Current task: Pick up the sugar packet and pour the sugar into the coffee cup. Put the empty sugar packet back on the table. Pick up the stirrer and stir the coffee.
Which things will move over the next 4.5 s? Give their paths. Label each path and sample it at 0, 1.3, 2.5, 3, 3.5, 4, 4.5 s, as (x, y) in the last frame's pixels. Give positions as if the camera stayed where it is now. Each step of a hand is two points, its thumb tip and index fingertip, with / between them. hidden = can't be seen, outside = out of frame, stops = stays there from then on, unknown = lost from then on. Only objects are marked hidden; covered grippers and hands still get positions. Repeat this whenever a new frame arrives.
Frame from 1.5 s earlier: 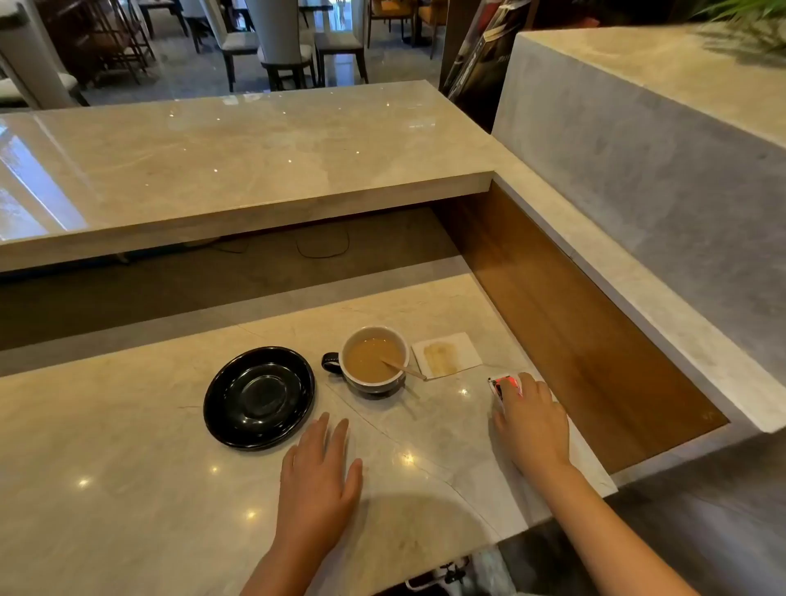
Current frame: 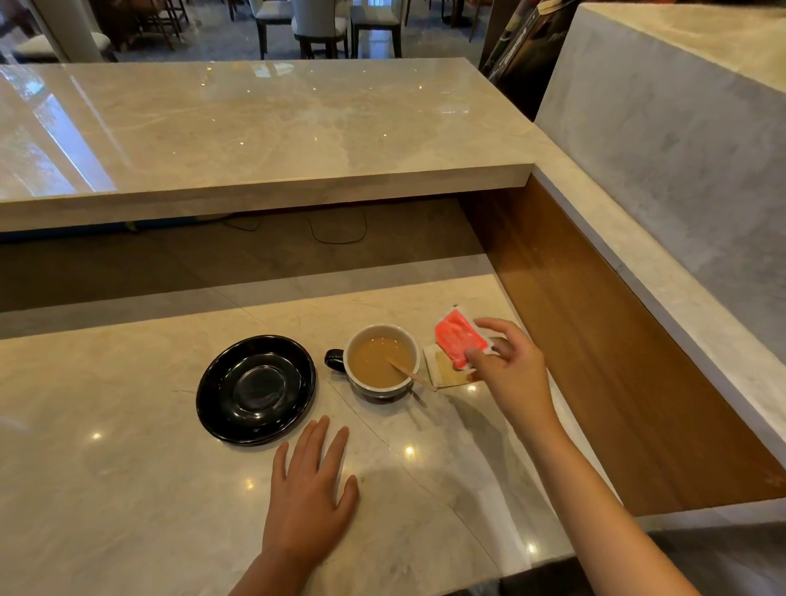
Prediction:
red sugar packet: (462, 338) (467, 335) (529, 411) stops
wooden stirrer: (408, 374) (408, 374) (408, 374) (408, 374) (406, 376) (405, 341) (398, 369)
right hand: (462, 346)/(467, 320) (467, 348)/(463, 339) (515, 434)/(522, 422) (514, 423)/(520, 408) (419, 387)/(415, 368) (420, 341)/(415, 337) (418, 364)/(408, 360)

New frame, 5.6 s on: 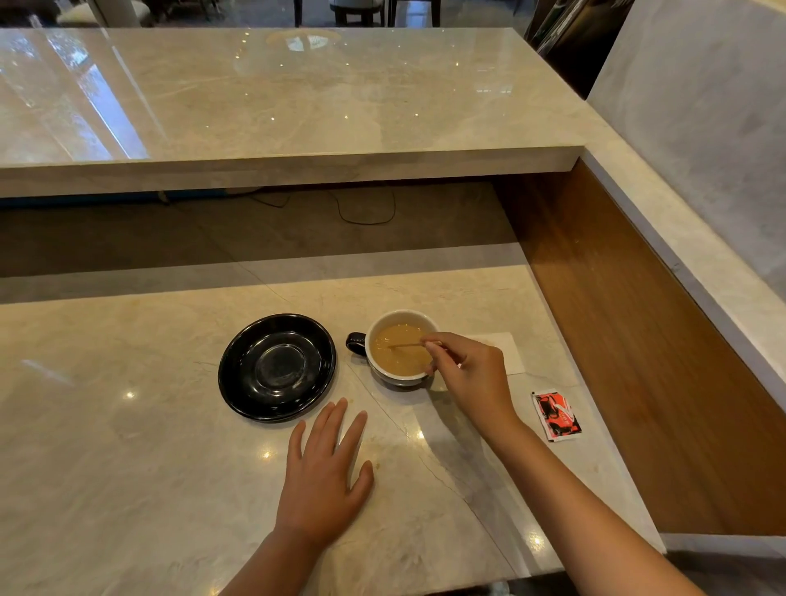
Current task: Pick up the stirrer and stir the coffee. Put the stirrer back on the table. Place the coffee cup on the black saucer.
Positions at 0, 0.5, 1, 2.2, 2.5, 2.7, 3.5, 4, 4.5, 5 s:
wooden stirrer: (414, 344) (441, 348) (421, 341) (426, 334) (435, 355) (425, 364) (521, 344) (510, 367) (502, 369) (502, 369)
right hand: (431, 344)/(422, 336) (453, 341)/(446, 342) (444, 339)/(433, 334) (444, 338)/(436, 332) (447, 350)/(441, 349) (445, 352)/(435, 359) (571, 345)/(556, 339) (529, 427)/(524, 397) (515, 446)/(516, 414) (491, 418)/(494, 387)

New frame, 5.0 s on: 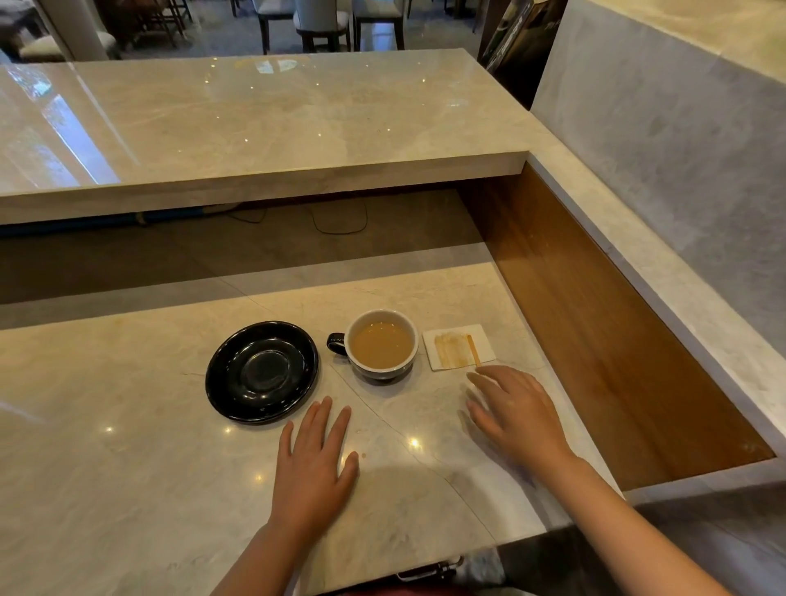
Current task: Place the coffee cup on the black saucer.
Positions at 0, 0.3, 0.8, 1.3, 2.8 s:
black and white coffee cup: (382, 344) (382, 344) (375, 345) (357, 340) (247, 355)
left hand: (355, 446)/(344, 400) (353, 454)/(342, 402) (347, 457)/(342, 406) (346, 457)/(339, 407) (345, 458)/(339, 416)
right hand: (463, 399)/(465, 372) (366, 376)/(377, 308) (365, 380)/(361, 308) (340, 372)/(347, 308) (245, 393)/(228, 325)

